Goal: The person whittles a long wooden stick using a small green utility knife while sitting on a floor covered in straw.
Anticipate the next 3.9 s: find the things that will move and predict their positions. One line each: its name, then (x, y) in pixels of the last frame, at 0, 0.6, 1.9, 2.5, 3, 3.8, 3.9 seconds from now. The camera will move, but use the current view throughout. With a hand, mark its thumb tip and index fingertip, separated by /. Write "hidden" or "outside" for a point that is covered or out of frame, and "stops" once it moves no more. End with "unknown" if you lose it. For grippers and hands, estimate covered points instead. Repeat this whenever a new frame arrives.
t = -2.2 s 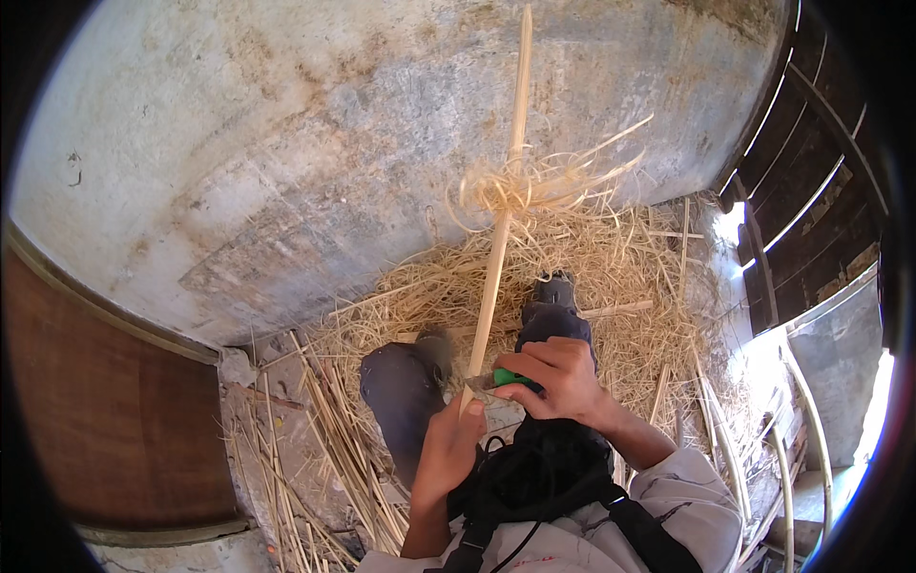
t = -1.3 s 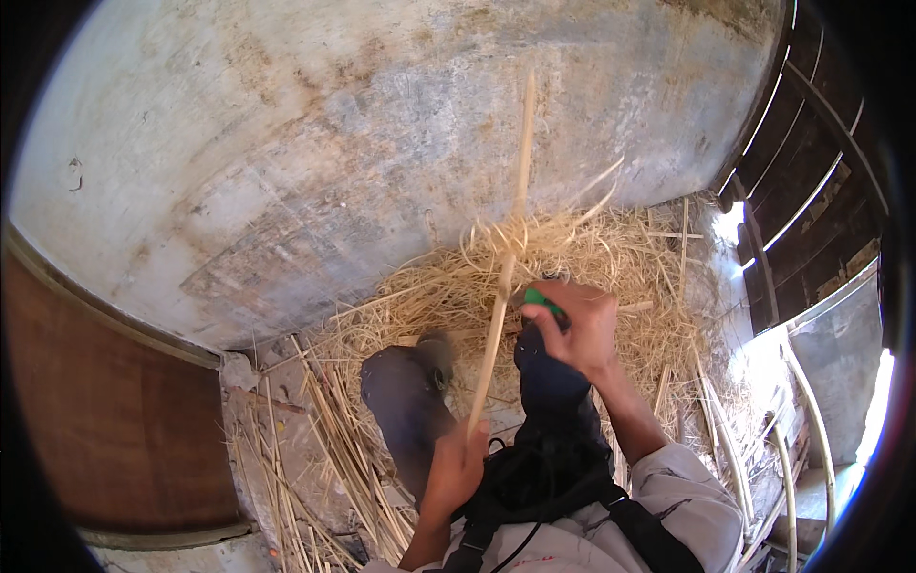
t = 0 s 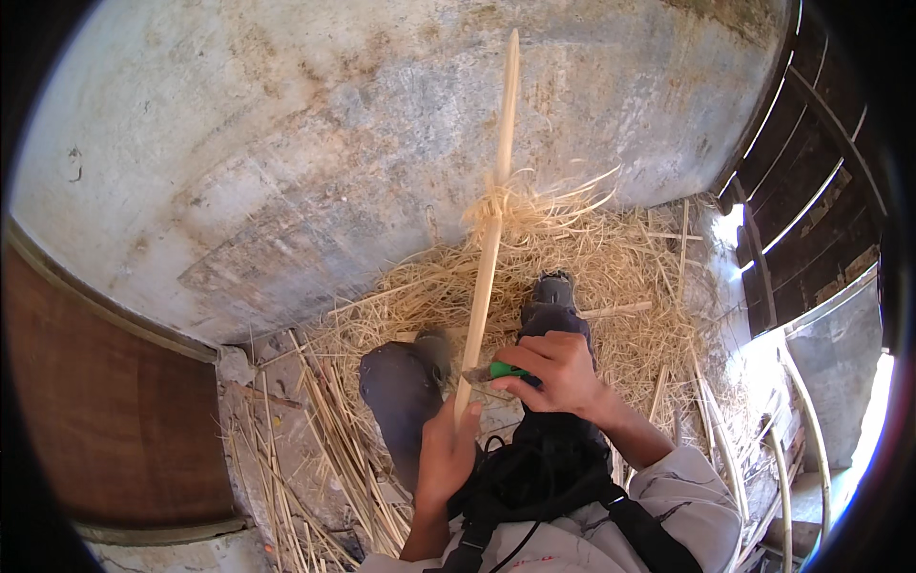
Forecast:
long wooden stick: (492, 235) (495, 235) (499, 250) (511, 268) (501, 243) stops
green utility knife: (504, 371) (506, 365) (525, 320) (554, 283) (510, 364) (512, 356) (512, 356)
left hand: (473, 405)/(476, 400) (479, 401)/(477, 398) (481, 418)/(479, 420) (480, 428)/(480, 434) (473, 409)/(472, 418) stops
right hand: (496, 386)/(502, 360) (495, 380)/(506, 356) (510, 328)/(525, 311) (538, 283)/(542, 293) (495, 382)/(504, 357) (497, 372)/(512, 348) (497, 371)/(512, 347)

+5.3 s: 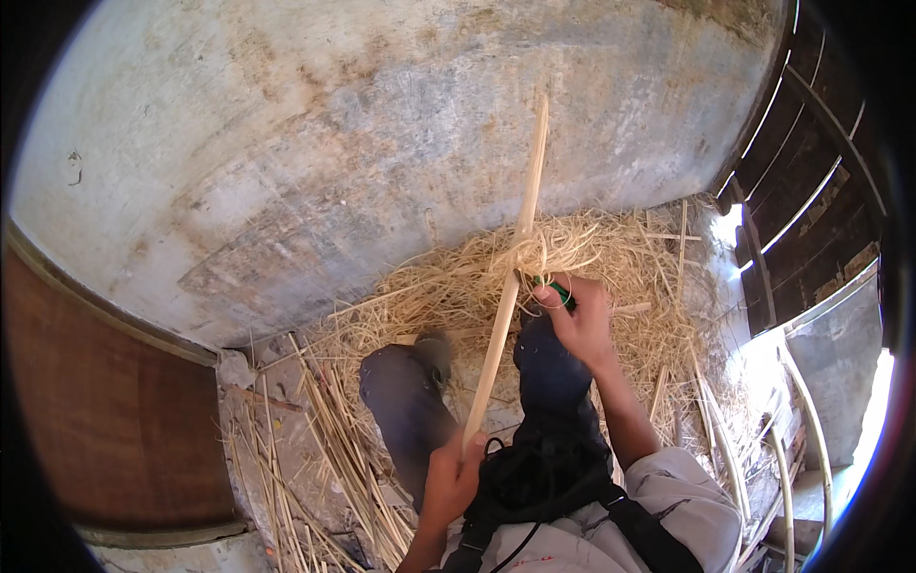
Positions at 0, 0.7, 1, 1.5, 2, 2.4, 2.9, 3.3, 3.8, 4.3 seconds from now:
long wooden stick: (512, 281) (473, 256) (516, 257) (485, 255) (453, 249) (448, 253) (459, 251) (487, 242) (543, 234) (519, 223)
green utility knife: (551, 288) (570, 311) (545, 314) (576, 301) (616, 351) (605, 344) (606, 269) (555, 327) (555, 294) (522, 334)
left hand: (478, 436)/(481, 443) (458, 414)/(462, 419) (478, 414)/(478, 423) (451, 410)/(465, 428) (432, 399)/(449, 414) (429, 399)/(447, 417) (436, 401)/(454, 414) (451, 398)/(474, 406) (482, 409)/(492, 400) (465, 403)/(481, 394)
right hand: (535, 288)/(540, 287) (546, 319)/(544, 292) (513, 315)/(513, 292) (562, 308)/(563, 286) (619, 356)/(621, 351) (609, 350)/(613, 341) (605, 277)/(615, 273) (533, 339)/(535, 323) (517, 305)/(517, 306) (516, 347)/(508, 321)

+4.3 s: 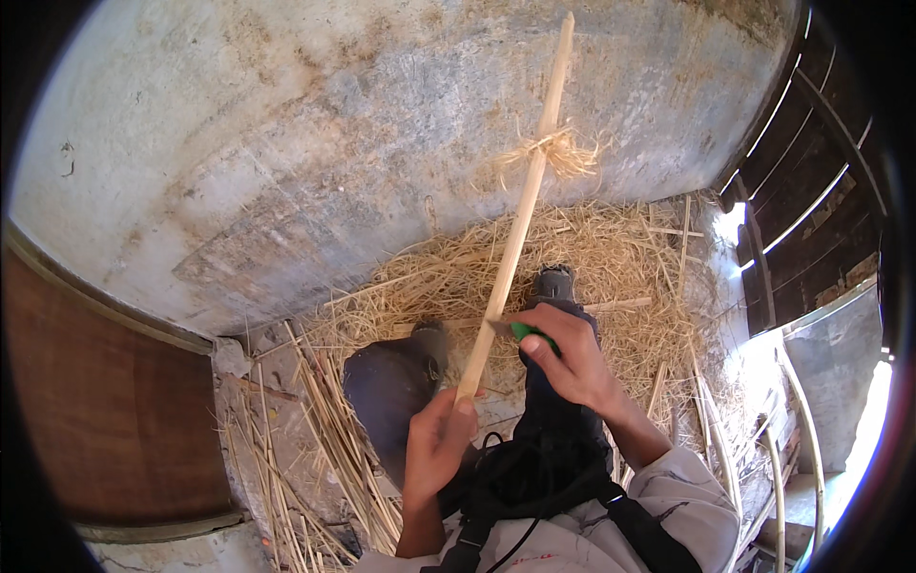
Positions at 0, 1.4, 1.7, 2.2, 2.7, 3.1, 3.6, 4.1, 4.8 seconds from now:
long wooden stick: (524, 215) (520, 199) (516, 207) (507, 202) (551, 256) (483, 214) (509, 197) (510, 196) (501, 203)
green utility knife: (525, 332) (515, 360) (521, 348) (516, 345) (611, 239) (561, 303) (514, 371) (513, 368) (509, 361)
left hand: (465, 401)/(481, 391) (467, 399)/(479, 389) (465, 405)/(478, 397) (460, 407)/(473, 397) (475, 442)/(486, 439) (443, 414)/(464, 402) (462, 407)/(479, 393) stops
right hand: (518, 345)/(510, 318) (507, 374)/(512, 342) (511, 361)/(515, 330) (505, 357)/(511, 328) (595, 235)/(602, 230) (546, 307)/(553, 298) (503, 389)/(505, 356) (499, 385)/(507, 353) (494, 377)/(505, 348)

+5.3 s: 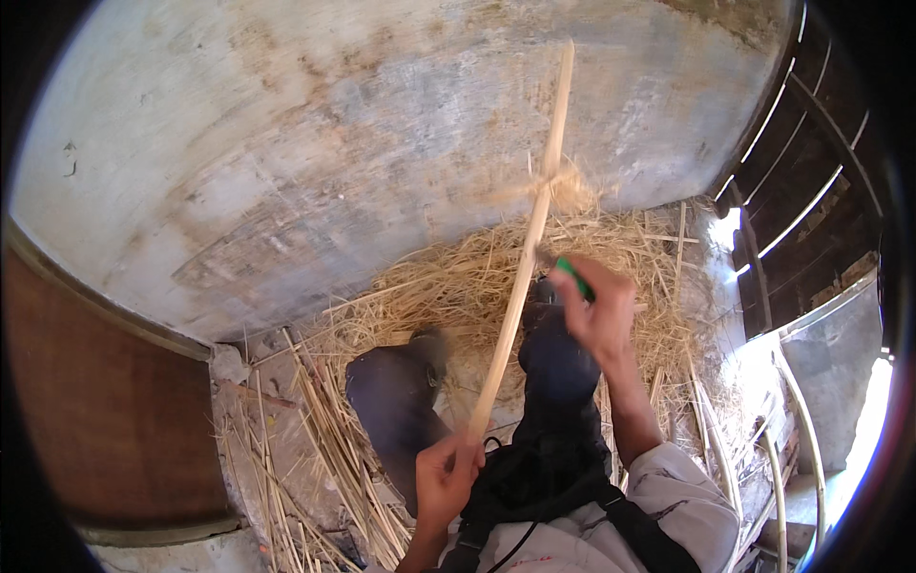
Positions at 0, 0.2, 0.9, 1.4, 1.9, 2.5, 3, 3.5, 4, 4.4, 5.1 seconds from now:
long wooden stick: (532, 244) (500, 246) (507, 210) (507, 220) (520, 242) (518, 241) (530, 236) (528, 242) (490, 241) (519, 247) (519, 248)
green utility knife: (570, 272) (574, 275) (501, 378) (517, 339) (550, 276) (550, 275) (552, 281) (544, 310) (541, 332) (520, 335) (524, 337)
left hand: (470, 436)/(487, 427) (455, 437)/(473, 431) (461, 414)/(470, 399) (463, 418)/(474, 422) (464, 435)/(472, 455) (464, 437)/(471, 460) (455, 431)/(473, 430) (434, 411)/(447, 391) (472, 373)/(483, 371) (481, 382)/(491, 383) (484, 390)/(489, 387)
right hand: (552, 272)/(562, 263) (555, 279)/(562, 273) (489, 395)/(500, 369) (499, 354)/(514, 329) (526, 283)/(540, 265) (526, 284)/(539, 266) (526, 285)/(534, 273) (499, 315)/(501, 316) (523, 345)/(525, 322) (502, 354)/(511, 322) (504, 352)/(518, 321)

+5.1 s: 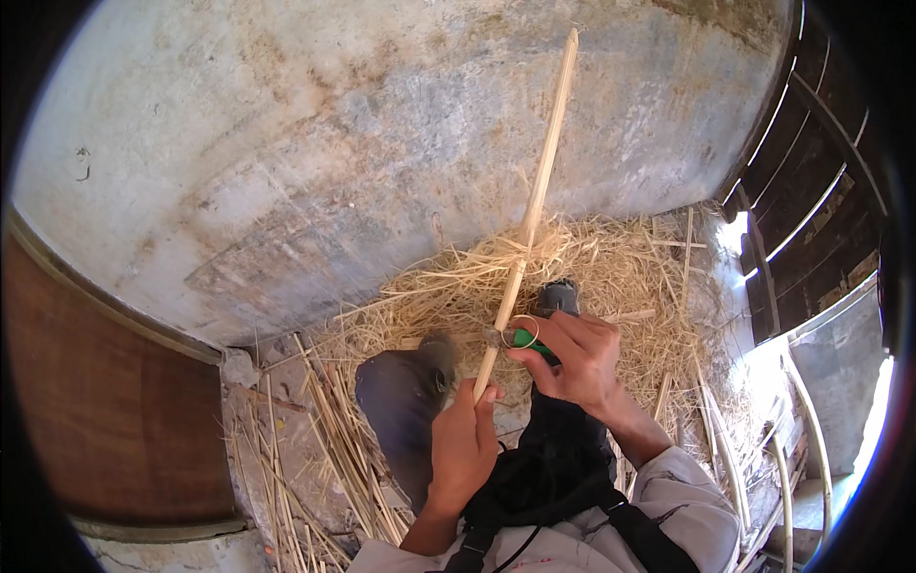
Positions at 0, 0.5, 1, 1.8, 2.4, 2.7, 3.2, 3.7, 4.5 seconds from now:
long wooden stick: (522, 254) (531, 254) (485, 259) (507, 259) (508, 258) (505, 258) (514, 266) (485, 265) (497, 269)
green utility knife: (527, 340) (528, 346) (566, 320) (516, 357) (516, 354) (513, 354) (533, 329) (512, 365) (510, 347)
left hand: (488, 391)/(493, 389) (491, 400)/(499, 399) (468, 404)/(477, 404) (477, 407)/(481, 406) (476, 408)/(480, 410) (474, 409)/(480, 411) (481, 420)/(488, 421) (465, 414)/(474, 414) (470, 414)/(475, 415)
right hand: (508, 354)/(521, 324) (508, 363)/(524, 332) (541, 330)/(555, 309) (499, 373)/(510, 345) (499, 366)/(514, 339) (496, 368)/(511, 340) (511, 342)/(526, 323) (498, 379)/(507, 352) (497, 361)/(509, 337)

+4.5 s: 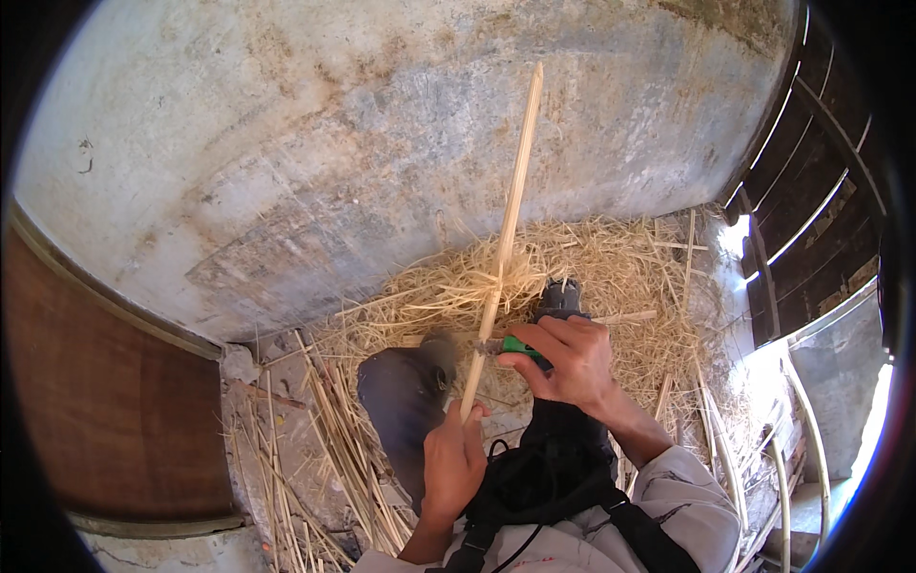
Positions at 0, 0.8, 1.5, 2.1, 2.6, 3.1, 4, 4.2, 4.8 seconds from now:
long wooden stick: (502, 266) (483, 271) (500, 270) (505, 283) (492, 279) (500, 270) (495, 277) (503, 272) (509, 270)
green utility knife: (515, 345) (529, 334) (514, 349) (534, 313) (526, 342) (514, 360) (530, 336) (516, 357) (516, 357)
right hand: (501, 359)/(514, 335) (509, 353)/(516, 327) (500, 365)/(511, 338) (513, 323)/(531, 310) (509, 358)/(517, 335) (499, 374)/(509, 349) (510, 347)/(523, 332) (499, 372)/(509, 348) (501, 370)/(511, 346)

